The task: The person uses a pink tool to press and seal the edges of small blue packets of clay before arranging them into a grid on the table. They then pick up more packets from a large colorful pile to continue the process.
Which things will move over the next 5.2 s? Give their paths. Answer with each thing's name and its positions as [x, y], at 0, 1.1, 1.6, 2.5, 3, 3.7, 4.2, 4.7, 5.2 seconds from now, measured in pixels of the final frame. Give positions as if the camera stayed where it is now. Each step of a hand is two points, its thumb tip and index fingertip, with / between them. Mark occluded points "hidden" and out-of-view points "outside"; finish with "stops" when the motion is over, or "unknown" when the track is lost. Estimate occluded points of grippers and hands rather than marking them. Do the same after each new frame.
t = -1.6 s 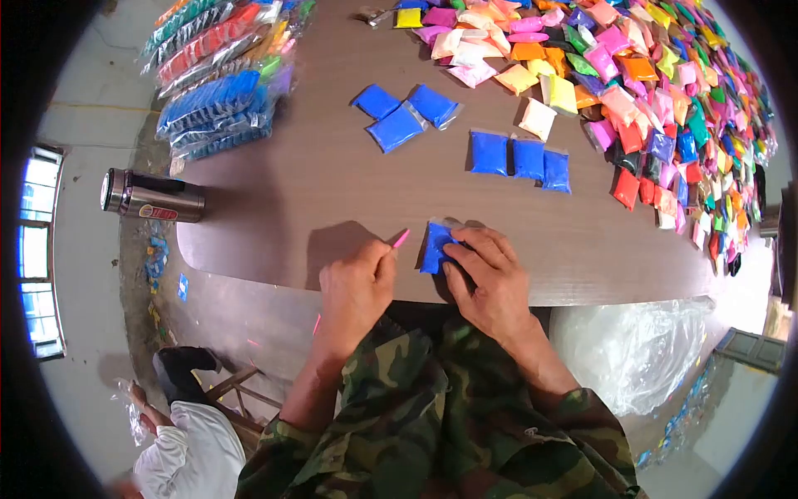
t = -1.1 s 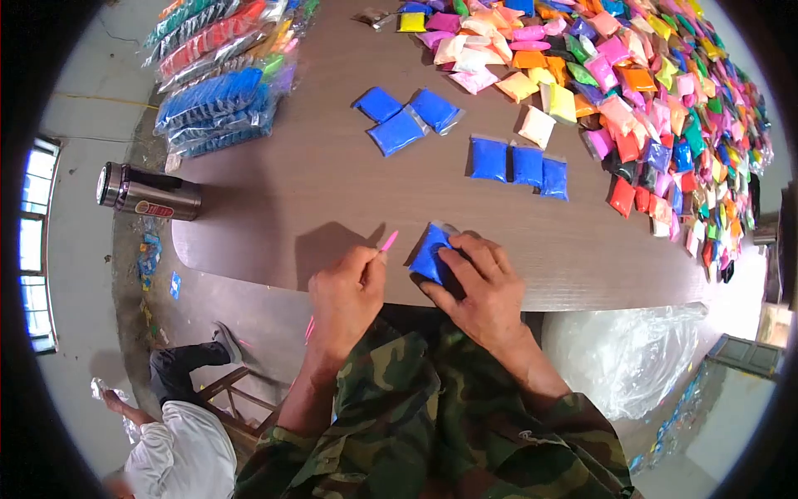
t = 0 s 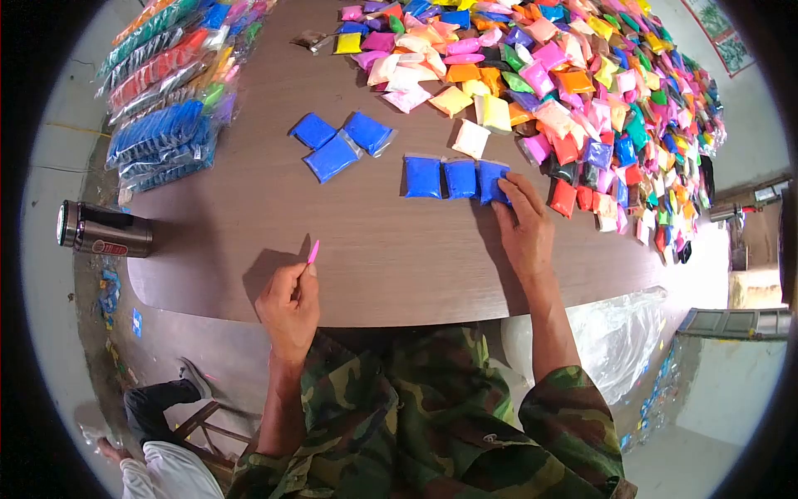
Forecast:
pink plastic sculpting tool: [311, 259] [301, 260] [296, 260] [344, 251] [351, 241] [332, 255] [360, 260] [350, 237] [288, 267]
blue clay packet: [332, 157] [318, 163] [351, 273] [362, 272] [364, 274] [366, 275] [367, 278] [366, 278] [336, 259]
left hand: [310, 268]/[304, 269] [301, 267]/[295, 267] [295, 268]/[292, 268] [338, 263]/[338, 259] [342, 249]/[343, 245] [328, 267]/[324, 266] [351, 274]/[350, 270] [341, 249]/[338, 246] [286, 275]/[286, 274]
right hand: [497, 203]/[503, 181] [320, 197]/[316, 165] [358, 309]/[349, 273] [370, 302]/[360, 282] [381, 299]/[366, 283] [384, 301]/[369, 284] [385, 303]/[368, 288] [384, 304]/[368, 284] [349, 268]/[355, 249]

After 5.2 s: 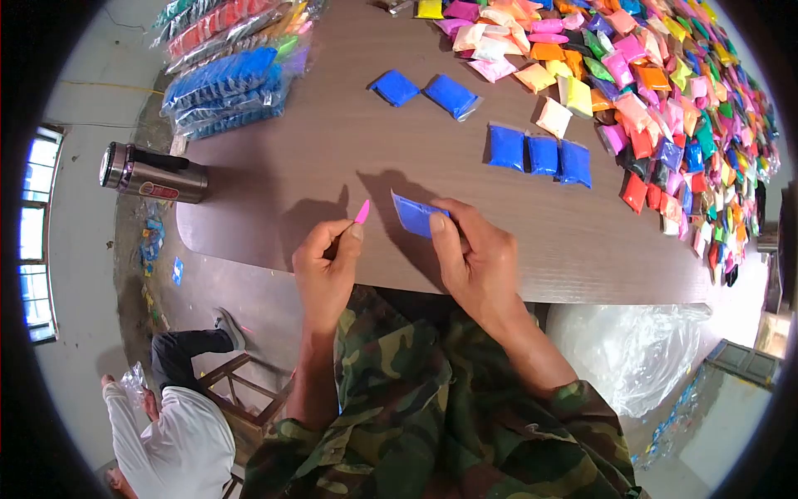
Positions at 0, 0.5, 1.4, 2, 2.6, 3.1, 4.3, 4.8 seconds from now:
pink plastic sculpting tool: [358, 221] [424, 230] [455, 215] [421, 210] [386, 197] [385, 199] [383, 195] [366, 190]
blue clay packet: [418, 216] [452, 232] [450, 228] [444, 225] [445, 231] [535, 157] [542, 155] [545, 153]
blue clay packet: [453, 97] [453, 97] [453, 97] [453, 97] [453, 97] [453, 97] [453, 97] [412, 146]
left hand: [355, 229]/[355, 228] [419, 237]/[416, 231] [444, 222]/[443, 220] [412, 217]/[410, 212] [382, 204]/[379, 202] [382, 206]/[378, 204] [379, 204]/[377, 199] [363, 198]/[360, 195]
right hand: [430, 227]/[438, 208] [481, 236]/[486, 230] [458, 254]/[463, 235] [457, 253]/[465, 236] [450, 264]/[463, 237] [532, 190]/[548, 172] [508, 158]/[523, 131] [423, 167]/[415, 142]

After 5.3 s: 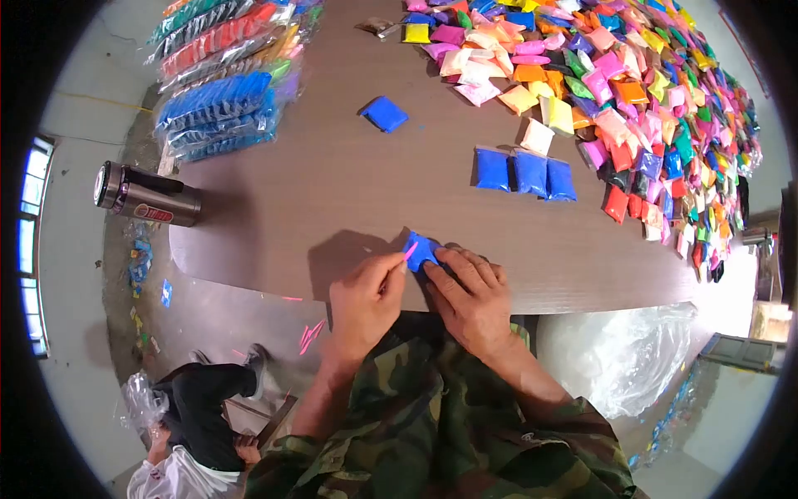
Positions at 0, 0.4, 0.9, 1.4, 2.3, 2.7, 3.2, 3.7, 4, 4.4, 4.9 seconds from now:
pink plastic sculpting tool: [405, 257] [413, 258] [389, 239] [413, 223] [369, 234] [364, 239] [362, 241] [362, 240] [364, 245] [395, 242] [416, 230]
blue clay packet: [421, 252] [421, 250] [417, 249] [422, 248] [445, 234] [432, 252] [457, 217] [426, 253] [421, 260] stops
left hand: [398, 263]/[396, 254] [406, 266]/[406, 261] [384, 250]/[383, 246] [407, 240]/[399, 234] [368, 246]/[361, 246] [362, 251]/[355, 249] [359, 253]/[355, 249] [359, 252]/[354, 246] [359, 254]/[354, 249] [384, 249]/[384, 245] [408, 236]/[405, 235]
right hand: [438, 289]/[431, 265] [434, 284]/[430, 262] [428, 283]/[430, 262] [426, 280]/[426, 259] [459, 233]/[450, 208] [447, 258]/[416, 227] [464, 235]/[460, 214] [445, 278]/[423, 257] [441, 285]/[420, 268] [439, 285]/[424, 267] [440, 286]/[427, 266]

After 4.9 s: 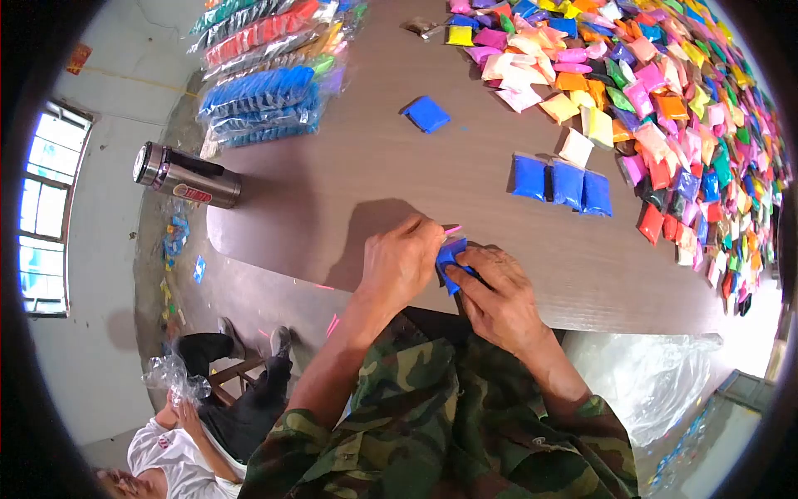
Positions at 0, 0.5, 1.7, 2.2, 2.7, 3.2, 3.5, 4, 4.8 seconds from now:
pink plastic sculpting tool: [448, 232] [424, 246] [385, 226] [384, 225] [377, 225] [420, 255] [408, 236] [424, 238] [416, 233]
blue clay packet: [454, 263] [451, 262] [531, 173] stops
blue clay packet: [426, 115] [426, 115] [426, 115] [421, 111] [440, 248] [439, 244] [434, 239] stops
left hand: [439, 237]/[437, 235] [412, 253]/[413, 250] [382, 230]/[376, 228] [379, 229]/[375, 229] [374, 229]/[368, 224] [410, 263]/[405, 262] [402, 243]/[397, 242] [413, 243]/[410, 243] [406, 237]/[403, 235]
right hand: [466, 289]/[454, 269] [466, 289]/[455, 270] [537, 201]/[532, 172] [411, 134]/[410, 105] [439, 248]/[448, 226] [443, 266]/[445, 248] stops

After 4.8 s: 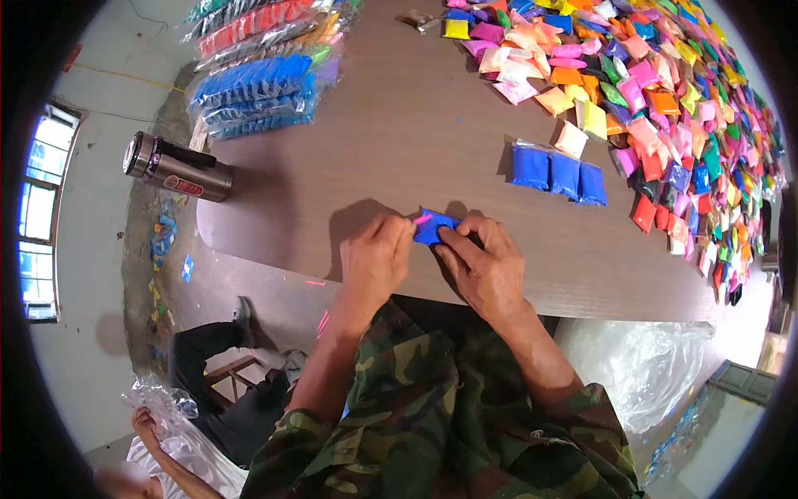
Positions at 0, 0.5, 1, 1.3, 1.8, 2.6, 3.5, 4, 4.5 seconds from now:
pink plastic sculpting tool: [416, 222] [416, 226] [399, 214] [403, 216] [411, 212] [422, 217] [401, 221] [375, 233] [375, 233]
blue clay packet: [435, 228] [436, 229] [437, 233] [437, 236] [442, 231] [442, 232] [443, 240] [463, 263] [461, 284]
left hand: [406, 226]/[403, 224] [408, 233]/[404, 234] [398, 225]/[395, 226] [394, 223]/[392, 224] [406, 218]/[405, 216] [410, 219]/[408, 221] [394, 228]/[391, 225] [442, 257]/[454, 237] [449, 265]/[454, 258]
right hand: [442, 249]/[446, 233] [442, 251]/[447, 234] [450, 252]/[449, 236] [464, 253]/[449, 236] [445, 263]/[454, 243] [442, 262]/[451, 238] [441, 268]/[452, 241] [470, 277]/[472, 254] [483, 268]/[468, 284]

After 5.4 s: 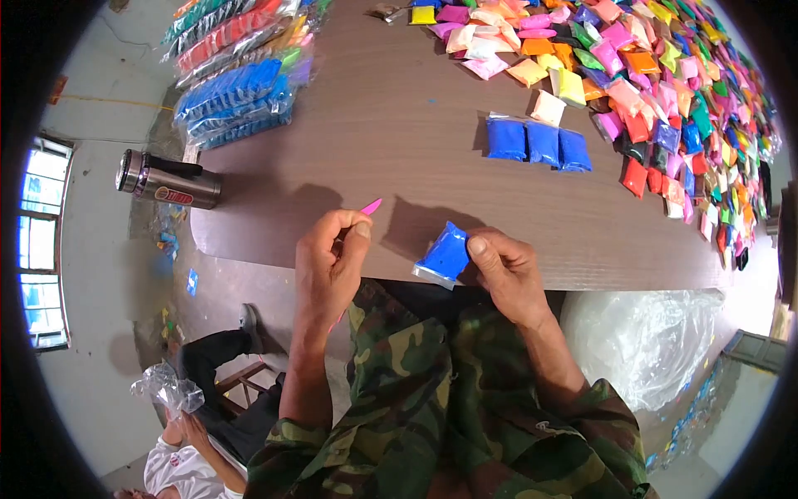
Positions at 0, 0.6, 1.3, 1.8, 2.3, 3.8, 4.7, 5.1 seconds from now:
blue clay packet: [444, 256] [433, 271] [421, 274] [538, 189] [572, 207] [574, 195] stops
blue clay packet: [425, 2] [425, 2] [425, 2] [425, 2] [425, 2] [425, 2] [398, 12] [400, 26]
left hand: [368, 228]/[373, 227] [415, 250]/[417, 243] [394, 264]/[383, 253] [279, 256]/[274, 256] [270, 230]/[269, 226] [406, 45]/[399, 32] [375, 8]/[389, 17] [395, 22]/[392, 24]
right hand: [470, 243]/[456, 248] [449, 259]/[450, 263] [436, 255]/[442, 267] [558, 193]/[550, 175] [574, 229]/[579, 205] [577, 228]/[591, 190] [582, 223]/[591, 192] [581, 224]/[590, 195]

